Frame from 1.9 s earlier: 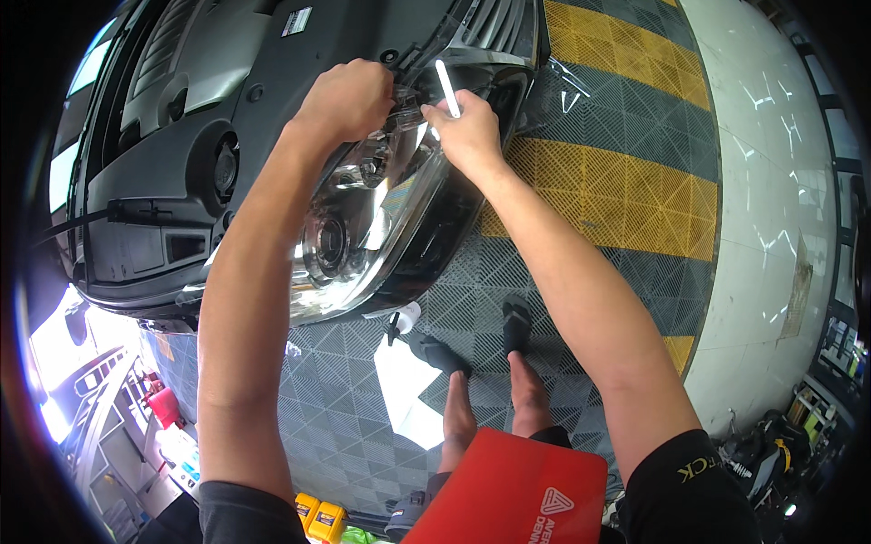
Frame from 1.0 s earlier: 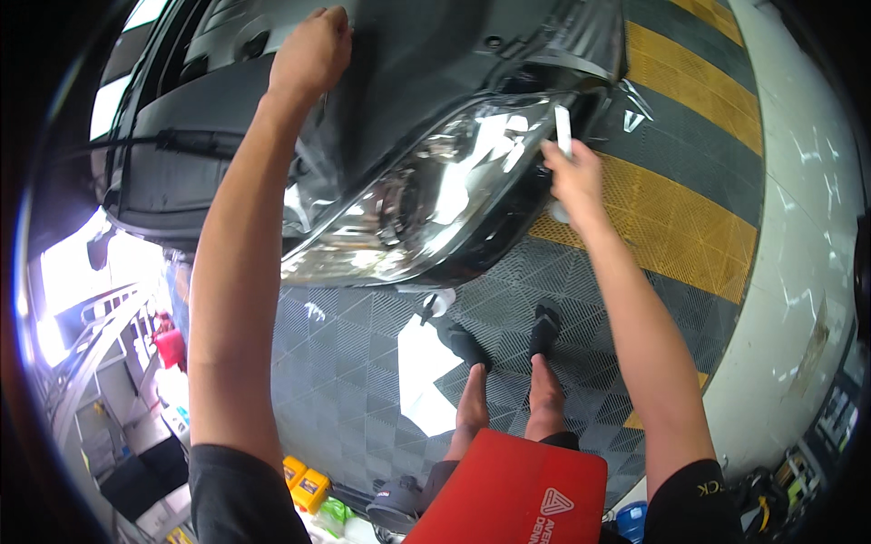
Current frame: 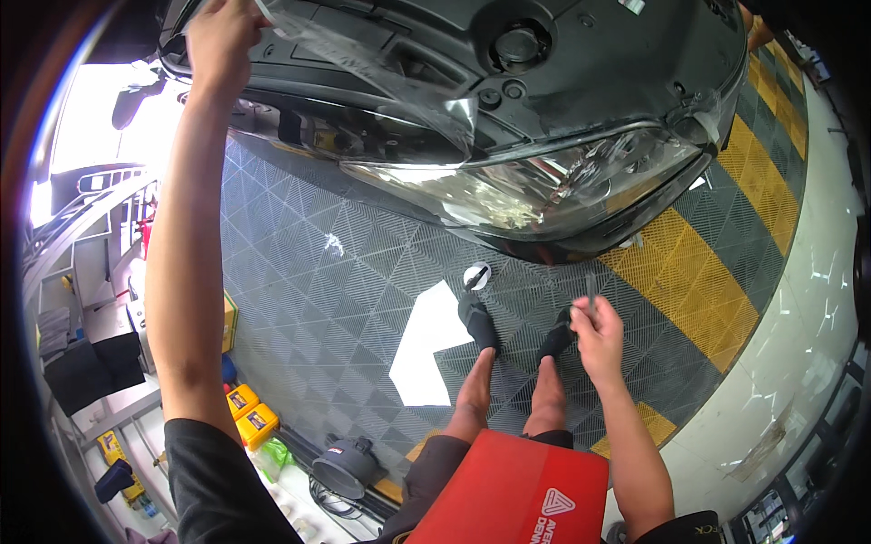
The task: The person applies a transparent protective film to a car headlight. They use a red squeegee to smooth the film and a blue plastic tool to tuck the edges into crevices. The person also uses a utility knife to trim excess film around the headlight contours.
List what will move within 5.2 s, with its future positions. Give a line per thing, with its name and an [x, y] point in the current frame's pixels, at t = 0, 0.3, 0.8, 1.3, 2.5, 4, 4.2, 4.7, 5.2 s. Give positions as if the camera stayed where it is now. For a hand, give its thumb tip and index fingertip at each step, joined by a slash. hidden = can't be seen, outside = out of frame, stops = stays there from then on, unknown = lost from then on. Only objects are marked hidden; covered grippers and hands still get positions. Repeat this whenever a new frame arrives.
slim metal utility knife: [592, 295] [494, 117] [427, 84] [417, 84] [362, 71] hidden hidden [396, 281] [396, 363]
long strip of clear film: [374, 68] [402, 59] [340, 78] [335, 95] [256, 140] [204, 227] [245, 258] [364, 365] hidden
left hand: outside outside [192, 27]/[207, 29] [164, 66]/[185, 61] [167, 190]/[141, 172] [158, 285]/[163, 270] [196, 310]/[202, 299] [295, 381]/[302, 382] [382, 341]/[411, 341]
right hand: [573, 310]/[575, 306] [464, 157]/[500, 105] [424, 117]/[440, 112] [411, 121]/[430, 118] [347, 108]/[362, 104] [233, 145]/[241, 139] [263, 208]/[267, 195] [391, 295]/[393, 283] [389, 384]/[389, 325]

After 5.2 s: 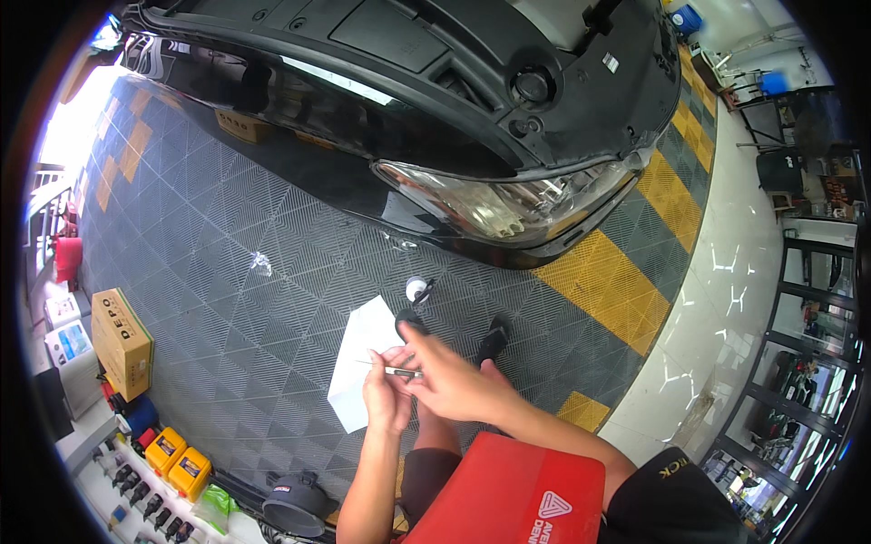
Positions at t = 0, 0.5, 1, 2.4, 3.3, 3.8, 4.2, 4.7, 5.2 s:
slim metal utility knife: [400, 371] [323, 393] [318, 399] [334, 415] [357, 383] [501, 346] [510, 369] [541, 411] [593, 259]
red squeegee: [512, 498] [514, 228] [401, 189] [393, 202] [518, 230] [517, 196] [519, 194] [484, 221] [620, 299]
left hand: [370, 354]/[399, 350] [318, 377]/[338, 384] [311, 384]/[331, 389] [318, 396]/[335, 402] [348, 361]/[361, 373] [507, 349]/[510, 363] [521, 361]/[522, 371] [549, 399]/[553, 402] [604, 266]/[604, 262]
right hand: [411, 391]/[404, 331] [504, 225]/[508, 217] [396, 188]/[412, 177] [392, 187]/[404, 185] [563, 205]/[558, 203] [588, 171]/[579, 171] [585, 174]/[577, 175] [561, 188]/[550, 189] [654, 295]/[650, 284]

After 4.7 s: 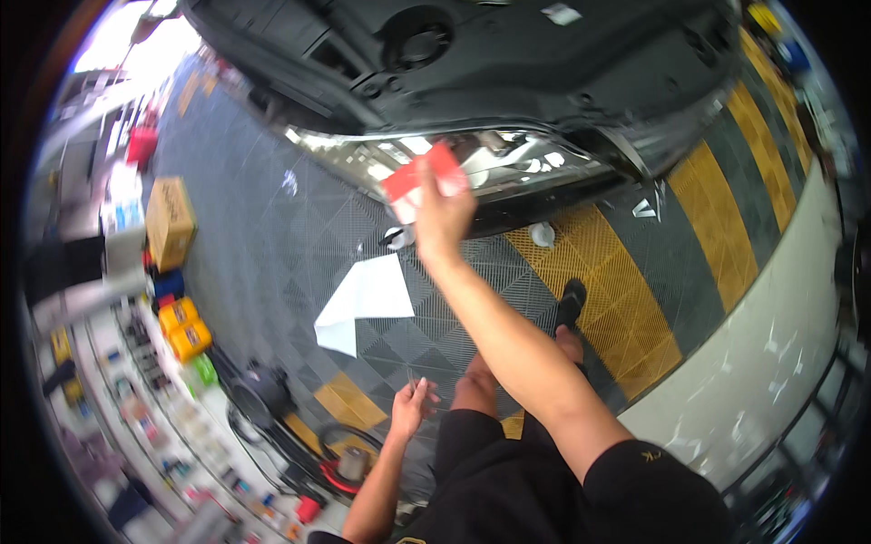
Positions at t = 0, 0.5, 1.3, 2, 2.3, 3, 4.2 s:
slim metal utility knife: [412, 385] [542, 257] [550, 224] [574, 259] [598, 220] [579, 140] [595, 164]
red squeegee: [425, 182] [571, 318] [580, 303] [605, 316] stops
left hand: [424, 378]/[434, 385] [551, 270]/[556, 266] [561, 227]/[568, 236] [587, 273]/[601, 245] [609, 251]/[610, 207] [542, 171]/[529, 143] [541, 180]/[526, 148]
right hand: [430, 151]/[431, 153] [517, 311]/[507, 293] [552, 315]/[547, 325] [576, 281]/[571, 263] [601, 243]/[595, 224] [595, 162]/[596, 153] [592, 164]/[591, 156]

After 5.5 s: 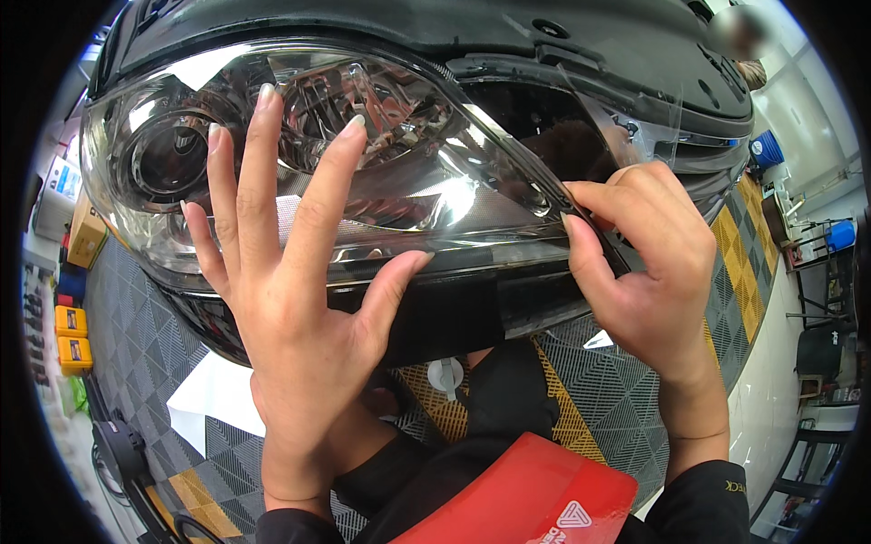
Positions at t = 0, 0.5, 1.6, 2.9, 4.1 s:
slim metal utility knife: [593, 227] [599, 238] [622, 260] [629, 271] [630, 301]
right hand: [582, 223]/[581, 199] [599, 236]/[592, 210] [619, 262]/[619, 243] [635, 286]/[635, 270] [633, 321]/[639, 304]

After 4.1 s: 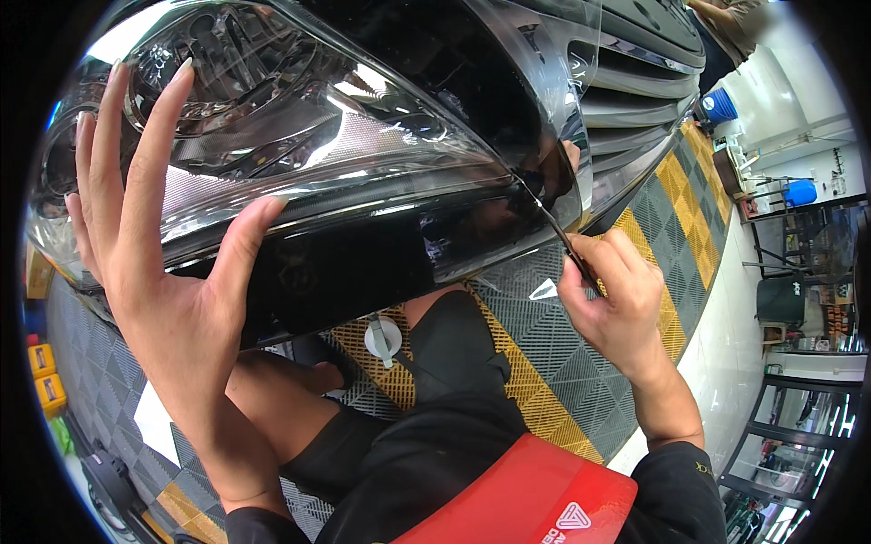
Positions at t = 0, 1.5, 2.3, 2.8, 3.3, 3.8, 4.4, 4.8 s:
slim metal utility knife: [563, 241] [606, 20] [615, 98] [574, 158] [581, 164] [611, 111] outside outside
clear film offcut: [555, 65] [514, 49] [536, 48] [538, 53] [541, 53] [531, 39] [476, 14] [445, 15]
right hand: [570, 264]/[573, 243] [570, 37]/[581, 40] [549, 122]/[578, 116] [527, 183]/[561, 161] [538, 179]/[570, 150] [542, 115]/[567, 110] outside outside

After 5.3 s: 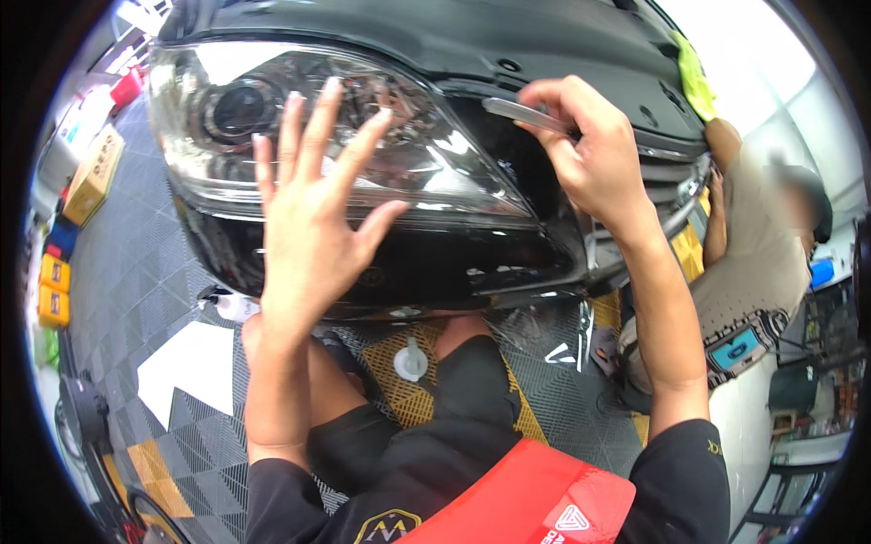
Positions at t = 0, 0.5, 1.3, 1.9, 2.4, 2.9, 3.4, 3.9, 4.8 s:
slim metal utility knife: [528, 116] [610, 197] [592, 215] [586, 211] [605, 183] hidden hidden hidden [546, 390]
clear film offcut: [533, 133] [555, 143] [560, 140] [575, 136] [565, 145] [496, 111] [485, 63] hidden hidden
right hand: [537, 128]/[537, 106] [571, 209]/[581, 198] [547, 215]/[551, 215] [561, 217]/[560, 227] [556, 187]/[552, 203] [484, 15]/[496, 26] outside unknown

